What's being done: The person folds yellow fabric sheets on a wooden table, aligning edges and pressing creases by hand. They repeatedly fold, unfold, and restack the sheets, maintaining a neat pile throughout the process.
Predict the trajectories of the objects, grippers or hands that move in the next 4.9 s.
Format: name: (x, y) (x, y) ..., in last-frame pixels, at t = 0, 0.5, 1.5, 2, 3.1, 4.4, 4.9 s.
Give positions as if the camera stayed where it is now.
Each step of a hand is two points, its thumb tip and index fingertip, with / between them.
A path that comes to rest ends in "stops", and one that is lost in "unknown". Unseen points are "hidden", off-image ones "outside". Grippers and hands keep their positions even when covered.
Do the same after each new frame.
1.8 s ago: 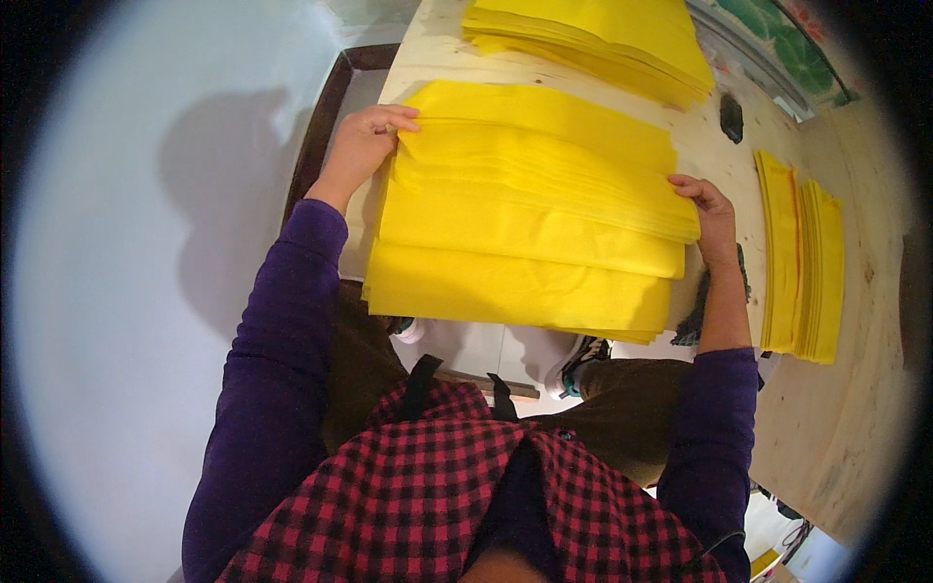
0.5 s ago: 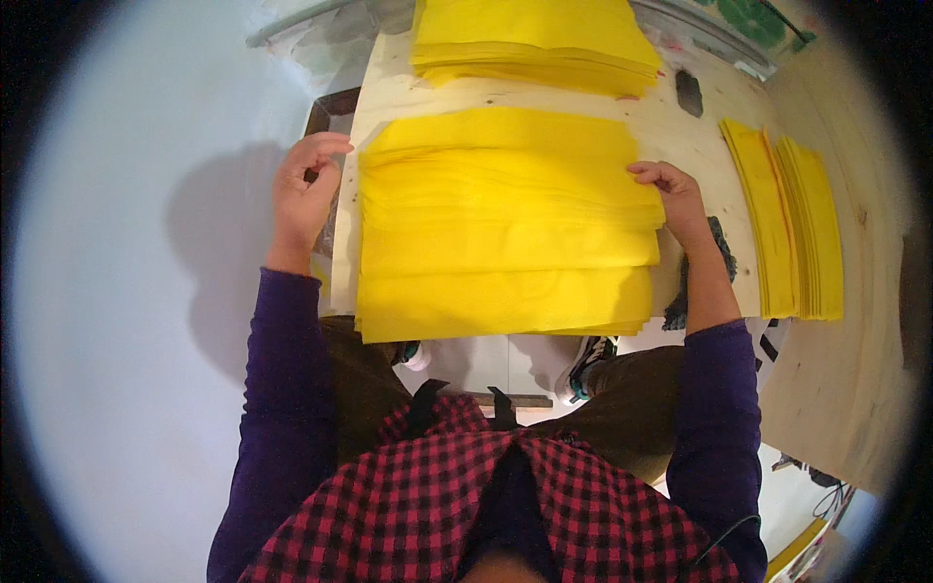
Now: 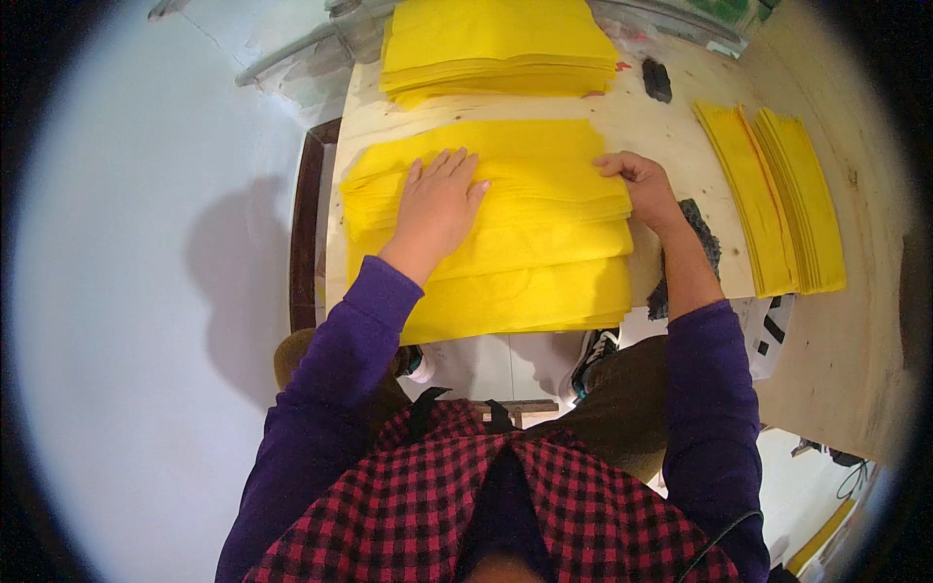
folded bundle of yellow fabric sheets: (493, 216) (494, 217) (492, 232) (489, 227) (479, 227) (472, 231) (473, 232)
left hand: (481, 184)/(470, 157) (477, 203)/(473, 176) (478, 206)/(478, 183) (481, 204)/(474, 178) (457, 208)/(442, 181) (446, 225)/(418, 192) (451, 226)/(422, 195)
right hand: (601, 182)/(603, 174) (620, 170)/(607, 165) (475, 191)/(499, 146) (498, 202)/(526, 157) (479, 219)/(506, 166) (482, 216)/(507, 168) (463, 179)/(470, 163)

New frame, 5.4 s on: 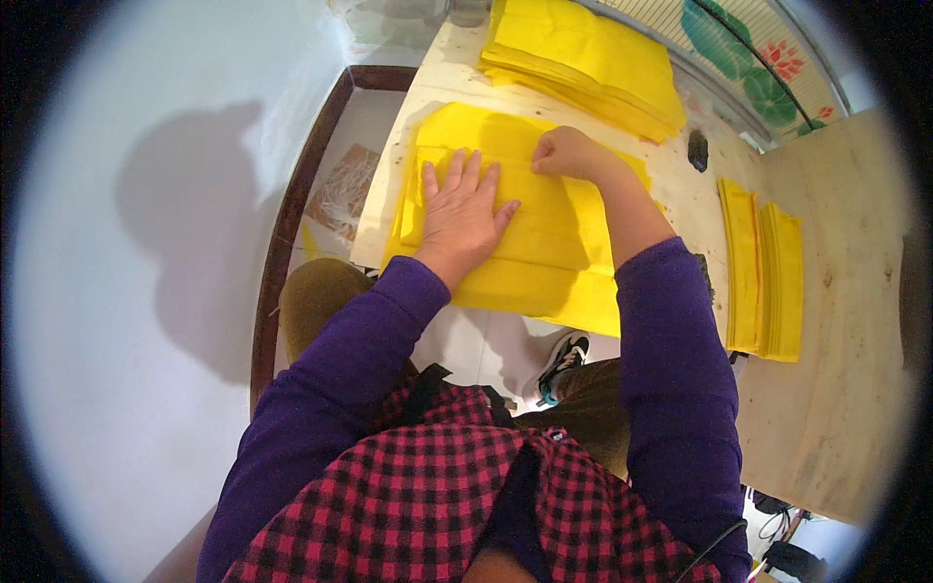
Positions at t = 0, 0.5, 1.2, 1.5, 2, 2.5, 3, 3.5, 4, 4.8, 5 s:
folded bundle of yellow fabric sheets: (528, 219) (530, 219) (520, 220) (527, 218) (528, 217) (540, 216) (498, 204) (532, 213) (566, 219) (540, 214) (534, 213)
right hand: (535, 169)/(540, 164) (533, 172)/(535, 163) (517, 193)/(531, 159) (536, 207)/(565, 170) (540, 206)/(580, 175) (597, 216)/(639, 205) (598, 214)/(639, 204) unknown

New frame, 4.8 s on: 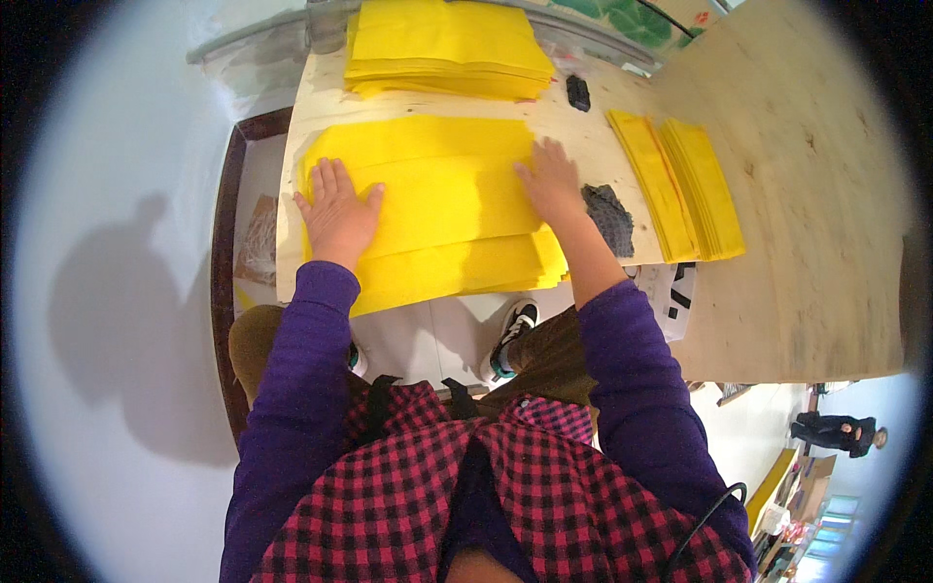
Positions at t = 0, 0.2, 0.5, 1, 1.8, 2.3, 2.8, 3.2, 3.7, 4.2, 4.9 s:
folded bundle of yellow fabric sheets: (437, 201) (432, 203) (444, 205) (451, 194) (642, 217) (668, 190) (650, 197) (654, 196) (659, 197) (666, 210) (657, 215)
left hand: (374, 188)/(331, 161) (368, 189)/(328, 162) (362, 189)/(323, 162) (341, 189)/(321, 161) (560, 151)/(563, 139) (645, 126)/(642, 122) (623, 132)/(622, 129) (629, 131)/(627, 126) (615, 121)/(609, 112) (681, 200)/(688, 193) (670, 209)/(676, 203)
right hand: (514, 168)/(533, 145) (479, 164)/(484, 155) (492, 172)/(501, 155) (527, 155)/(531, 128) (700, 265)/(704, 262) (701, 245)/(703, 245) (688, 247)/(694, 247) (688, 247)/(695, 247) (696, 255)/(704, 255) (696, 262)/(697, 263) (681, 252)/(685, 249)

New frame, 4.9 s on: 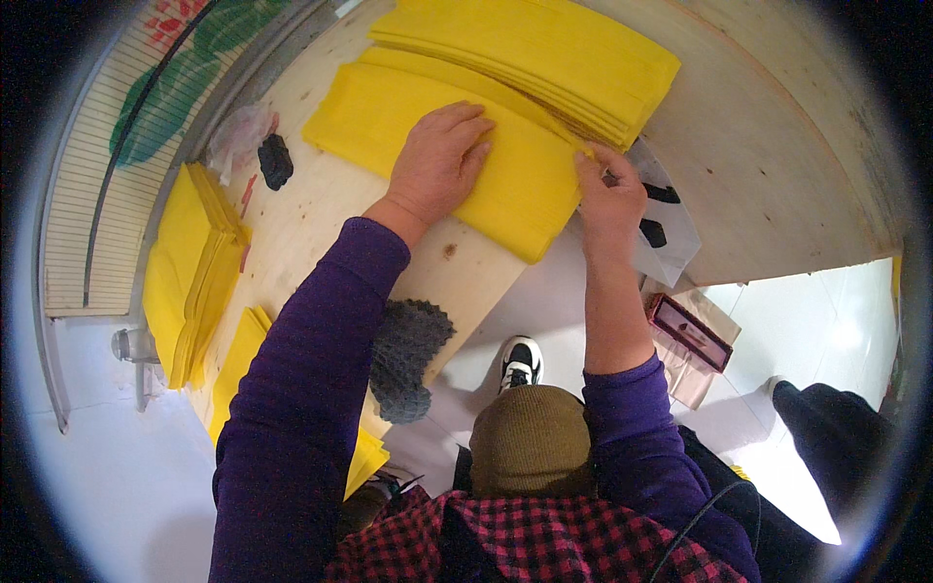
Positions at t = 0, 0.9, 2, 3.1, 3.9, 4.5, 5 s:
folded bundle of yellow fabric sheets: (481, 168) (472, 164) (450, 157) (446, 164) (447, 166) (441, 154) (446, 158)
left hand: (485, 143)/(487, 121) (467, 140)/(467, 109) (445, 73)/(438, 66) (394, 91)/(393, 88) (395, 89)/(389, 84) (396, 90)/(391, 73) (448, 103)/(436, 75)
right hand: (581, 164)/(585, 150) (598, 175)/(590, 157) (557, 150)/(568, 149) (561, 149)/(568, 144) (566, 146)/(572, 138) (453, 164)/(478, 100) (454, 167)/(482, 101)

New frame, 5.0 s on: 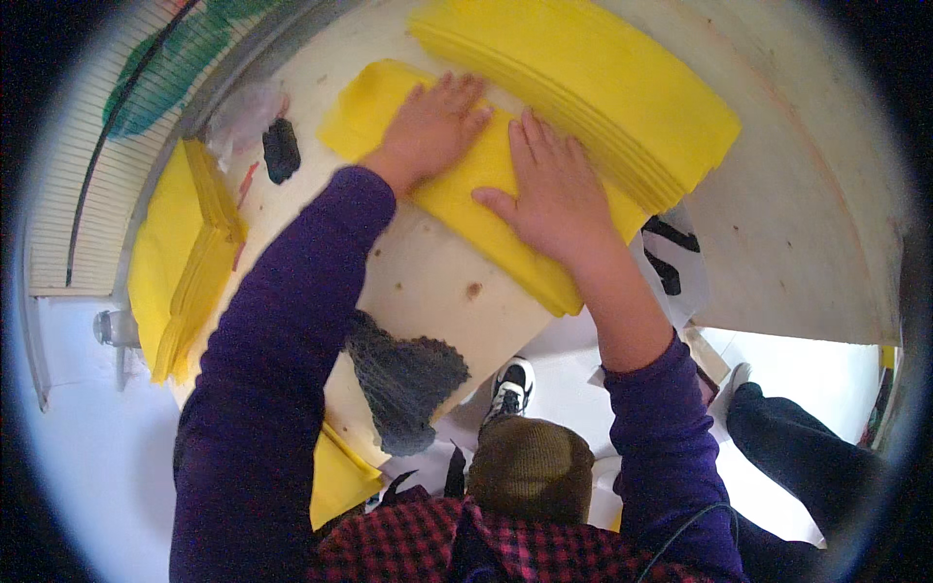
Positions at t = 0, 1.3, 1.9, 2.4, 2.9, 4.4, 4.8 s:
folded bundle of yellow fabric sheets: (469, 172) (483, 153) (450, 164) stops
stack of flat yellow fabric sheets: (335, 478) (335, 478) (335, 478) (271, 442) (284, 424) (275, 428) (272, 428)
left hand: (484, 115)/(473, 80) (285, 145)/(269, 97) (237, 515)/(234, 507) (248, 489)/(221, 476) (272, 484)/(231, 463) (249, 471)/(244, 459) (247, 474)/(243, 462)
right hand: (484, 190)/(524, 121) (569, 222)/(607, 165) (306, 457)/(293, 437) (306, 418)/(285, 387) (349, 423)/(331, 380) (293, 415)/(289, 392) (296, 414)/(289, 394)

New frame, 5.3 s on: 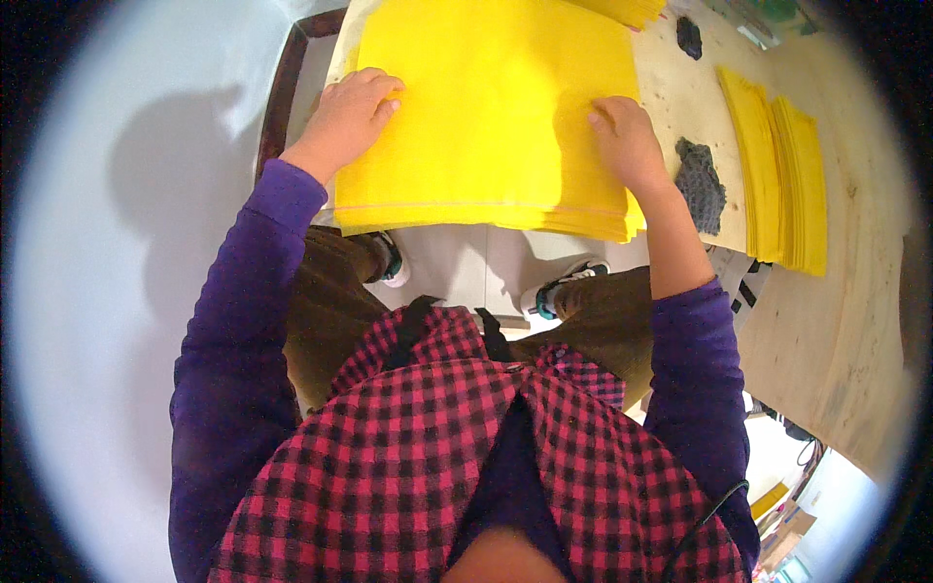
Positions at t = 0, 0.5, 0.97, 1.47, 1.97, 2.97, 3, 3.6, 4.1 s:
dark gray knitted rag: (700, 187) (700, 187) (700, 187) (700, 187) (700, 187) (700, 187) (700, 187) (684, 187) (699, 154)
left hand: (390, 108)/(395, 93) (378, 116)/(382, 102) (369, 120)/(374, 108) (376, 120)/(384, 103) (347, 115)/(350, 95) (354, 159)/(360, 131) (354, 159)/(360, 132) (337, 165)/(342, 133) (313, 176)/(313, 146)
right hand: (594, 123)/(598, 111) (601, 141)/(604, 130) (602, 139)/(607, 129) (609, 140)/(610, 130) (663, 140)/(649, 125) (620, 160)/(635, 133) (619, 161)/(635, 134) (667, 185)/(700, 165) (707, 148)/(717, 133)

